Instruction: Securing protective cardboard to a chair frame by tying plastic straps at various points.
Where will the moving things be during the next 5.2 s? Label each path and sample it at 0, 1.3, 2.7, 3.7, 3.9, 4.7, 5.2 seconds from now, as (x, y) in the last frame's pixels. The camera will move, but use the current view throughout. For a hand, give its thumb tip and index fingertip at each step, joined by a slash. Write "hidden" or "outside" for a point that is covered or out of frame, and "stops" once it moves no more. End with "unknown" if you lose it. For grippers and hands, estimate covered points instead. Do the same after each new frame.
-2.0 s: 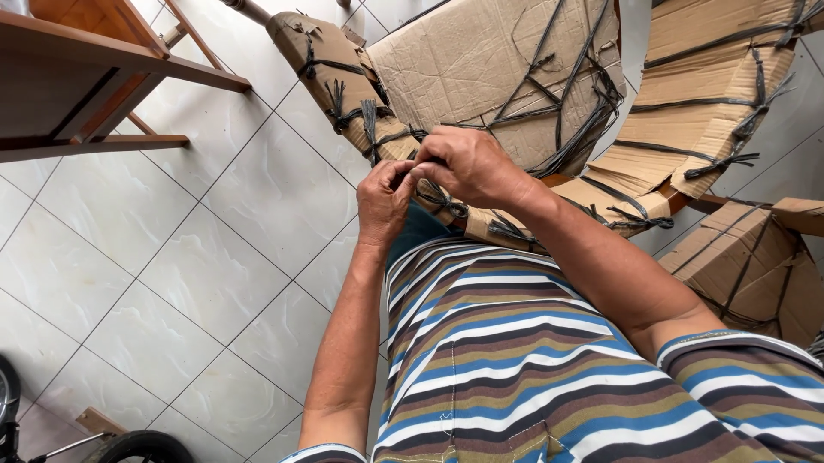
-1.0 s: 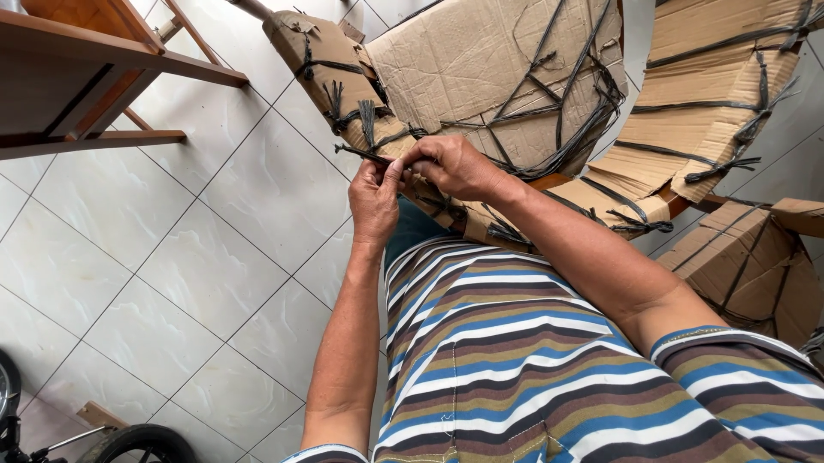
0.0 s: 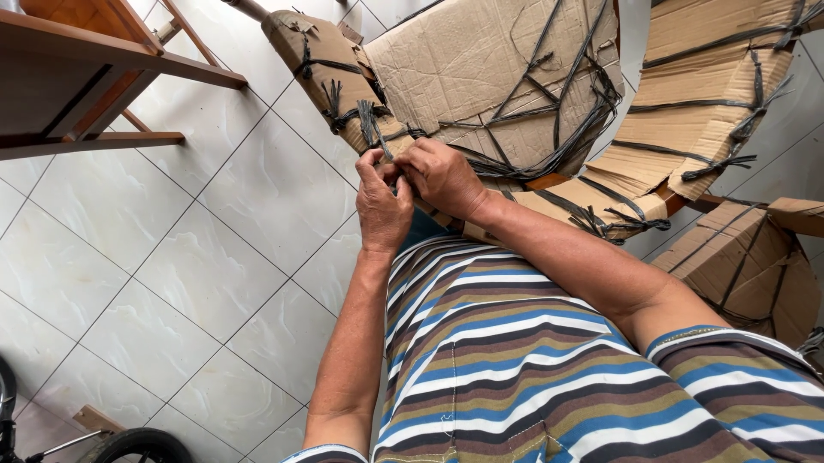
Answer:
cardboard-wrapped wooden chair: (524, 118) (524, 118) (524, 118) (524, 118) (524, 118) (524, 118) (520, 141)
black plastic strap: (389, 157) (400, 158) (404, 167) (401, 159) (402, 160) (407, 166) (407, 166)
left hand: (401, 181)/(381, 152) (391, 173)/(391, 172) (394, 190)/(395, 192) (408, 177)/(399, 172) (406, 178)/(401, 175) (383, 216)/(386, 221) (434, 234)/(433, 233)
right hand: (403, 165)/(401, 164) (406, 172)/(404, 177) (412, 163)/(408, 153) (415, 162)/(409, 144) (416, 162)/(410, 143) (472, 181)/(464, 178) (513, 209)/(504, 202)

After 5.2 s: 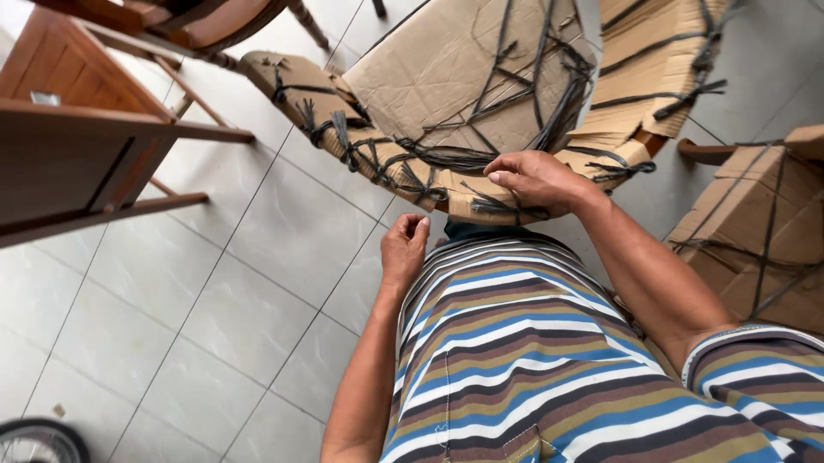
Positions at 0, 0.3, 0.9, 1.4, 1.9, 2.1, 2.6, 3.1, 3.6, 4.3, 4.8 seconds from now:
cardboard-wrapped wooden chair: (483, 113) (483, 121) (480, 123) (497, 113) (504, 97) (502, 94) (497, 90) (500, 87) (492, 93) (496, 100) (498, 101)
black plastic strap: hidden hidden hidden hidden hidden hidden hidden (449, 72) (487, 50) (504, 119) (500, 154)
left hand: (425, 221)/(425, 221) (422, 270)/(421, 268) (424, 312)/(425, 307) (460, 180)/(414, 203) (449, 192)/(419, 207) (450, 184)/(422, 203) (449, 179)/(419, 200) (449, 186)/(421, 209) (451, 179)/(417, 204) (491, 147)/(499, 130) (454, 182)/(467, 167)
right hand: (489, 177)/(482, 175) (498, 193)/(502, 189) (497, 184)/(508, 187) (522, 173)/(516, 162) (521, 93)/(514, 95) (491, 130)/(484, 134) (492, 160)/(475, 152) (491, 90)/(469, 90) (557, 80)/(527, 80) (546, 154)/(517, 135) (530, 122)/(528, 129)

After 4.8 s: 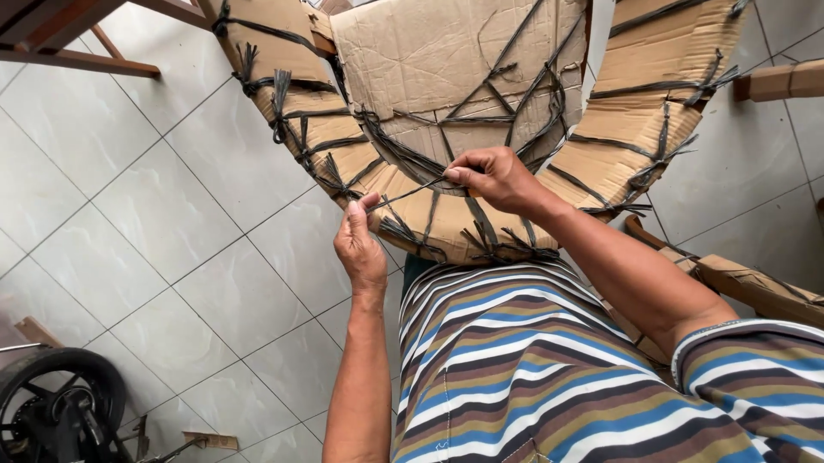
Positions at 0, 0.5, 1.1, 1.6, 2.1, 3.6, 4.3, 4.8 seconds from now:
black plastic strap: (409, 193) (431, 152) (422, 176) (415, 178) (358, 241) (366, 228) (354, 226) (352, 229)
left hand: (352, 203)/(374, 190) (350, 230)/(356, 227) (406, 213)/(404, 219) (386, 216)/(388, 223) (350, 256)/(358, 264) (376, 225)/(378, 225) (363, 222)/(369, 226) (350, 220)/(363, 230)
right hand: (450, 174)/(446, 179) (454, 149)/(452, 149) (420, 176)/(418, 178) (416, 169)/(421, 177) (441, 160)/(448, 166) (371, 221)/(360, 219) (372, 228)/(359, 218) (364, 241)/(364, 228)

